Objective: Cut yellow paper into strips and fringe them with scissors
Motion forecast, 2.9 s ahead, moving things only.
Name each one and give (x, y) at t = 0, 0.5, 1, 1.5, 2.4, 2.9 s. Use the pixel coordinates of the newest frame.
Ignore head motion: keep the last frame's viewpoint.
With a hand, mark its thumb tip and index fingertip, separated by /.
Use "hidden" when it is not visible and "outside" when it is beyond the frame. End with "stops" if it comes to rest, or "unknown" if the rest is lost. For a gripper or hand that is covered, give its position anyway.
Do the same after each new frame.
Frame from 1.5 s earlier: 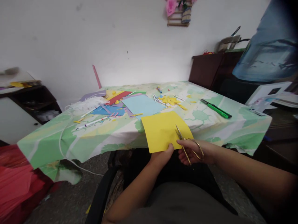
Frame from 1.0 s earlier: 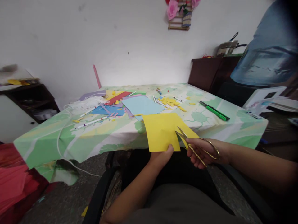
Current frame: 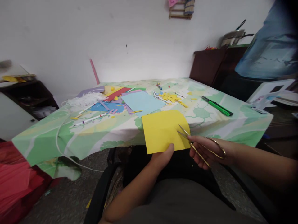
gold-handled scissors: (194, 142) (186, 142) (183, 139) (182, 138) (177, 141) (175, 144)
left hand: (173, 144)/(168, 134) (169, 142)/(166, 135) (163, 139)/(163, 136) (168, 144)/(166, 134) (165, 147)/(162, 137) (165, 148)/(162, 139)
right hand: (188, 135)/(192, 156) (181, 138)/(185, 155) (178, 136)/(180, 153) (177, 131)/(174, 148) (174, 134)/(169, 152) (170, 137)/(167, 151)

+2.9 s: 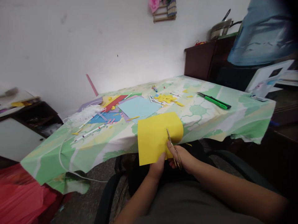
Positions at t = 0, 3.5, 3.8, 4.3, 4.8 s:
gold-handled scissors: (173, 147) (169, 141) (169, 141) (168, 139) (166, 135)
right hand: (167, 141)/(166, 155) (162, 139)/(162, 145) (161, 139)/(164, 148) (160, 141)/(166, 149) unknown

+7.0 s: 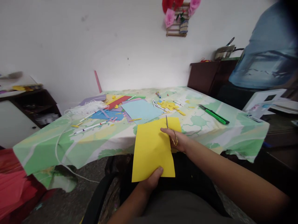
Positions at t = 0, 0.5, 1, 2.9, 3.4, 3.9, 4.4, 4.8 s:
gold-handled scissors: (169, 130) (168, 129) (167, 130) (200, 154) (201, 103) (187, 103) (181, 95) (192, 92)
yellow paper sheet: (153, 150) (150, 148) (147, 147) (140, 140) (129, 121) (124, 120) (124, 113) (124, 113)
yellow paper strip: hidden hidden (175, 130) (182, 159) (179, 123) (172, 121) (166, 117) (171, 109)
left hand: (160, 166)/(156, 158) (156, 165)/(153, 155) (156, 161)/(153, 157) (132, 154)/(127, 155) (121, 128)/(120, 126) (113, 117)/(106, 117) (169, 110)/(170, 111) (162, 117)/(161, 116)
right hand: (161, 129)/(157, 134) (161, 126)/(162, 134) (161, 124)/(167, 136) (189, 157)/(187, 152) (187, 108)/(187, 106) (179, 105)/(179, 105) (172, 98)/(170, 99) (182, 93)/(180, 93)

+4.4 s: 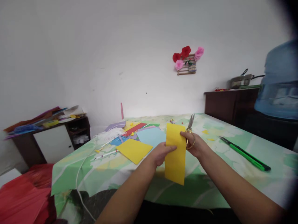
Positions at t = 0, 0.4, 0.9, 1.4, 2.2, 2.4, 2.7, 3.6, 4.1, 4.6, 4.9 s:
gold-handled scissors: (189, 131) (202, 127) (191, 122) (194, 104) (191, 117) (192, 120) (190, 131) (185, 142) (184, 140) (182, 139) (181, 136)
yellow paper strip: (176, 154) (182, 143) (174, 145) (186, 146) (176, 119) (175, 120) (172, 121) (166, 119) (163, 117) (161, 119) (165, 120)
left hand: (177, 146)/(179, 146) (172, 152)/(171, 151) (169, 136)/(183, 141) (180, 136)/(179, 135) (180, 120)/(182, 119) (177, 118)/(179, 117) (175, 120)/(175, 119) (170, 124)/(168, 123) (169, 124)/(168, 122) (167, 124)/(165, 123) (169, 127)/(168, 125)
right hand: (180, 133)/(179, 134) (192, 127)/(191, 127) (183, 124)/(180, 126) (183, 120)/(182, 124) (179, 122)/(180, 120) (182, 121)/(186, 125) (182, 134)/(191, 139) (176, 141)/(185, 147) (175, 142)/(187, 149) (174, 142)/(185, 147) (173, 138)/(180, 141)

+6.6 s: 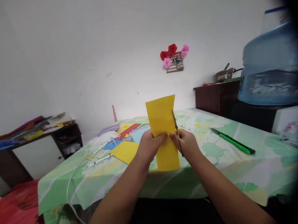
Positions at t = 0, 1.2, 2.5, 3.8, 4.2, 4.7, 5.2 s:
gold-handled scissors: (177, 133) (179, 134) (186, 135) (187, 131) (188, 128) (192, 157) (201, 194)
yellow paper strip: (164, 131) (169, 144) (174, 145) (177, 145) (172, 141) (176, 173) (166, 192)
left hand: (166, 133)/(167, 132) (171, 146)/(171, 146) (174, 149)/(175, 148) (177, 147)/(178, 147) (172, 138)/(173, 138) (172, 159)/(175, 158) (174, 166)/(176, 167)
right hand: (169, 134)/(178, 140) (170, 136)/(181, 141) (174, 134)/(183, 141) (177, 132)/(186, 140) (182, 128)/(185, 137) (179, 162)/(178, 161) (186, 193)/(188, 193)

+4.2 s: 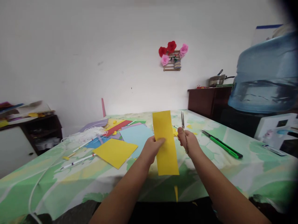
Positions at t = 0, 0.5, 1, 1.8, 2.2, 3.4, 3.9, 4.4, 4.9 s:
gold-handled scissors: (184, 129) (187, 163) (194, 204) (207, 205) (215, 202) (203, 176) (189, 173) (198, 174) (202, 186)
yellow paper strip: (166, 143) (169, 180) (157, 206) (169, 212) (188, 221) outside outside outside outside
left hand: (166, 140)/(166, 140) (166, 164)/(168, 162) (168, 174)/(169, 174) (179, 200)/(181, 198) outside outside (184, 210)/(173, 173) (193, 217)/(195, 215) (181, 209)/(188, 200)
right hand: (178, 129)/(179, 139) (173, 167)/(171, 165) (178, 204)/(180, 202) (190, 209)/(193, 208) (199, 204)/(197, 203) (193, 184)/(191, 182) (188, 191)/(185, 185) (190, 184)/(190, 182) (192, 192)/(191, 189)

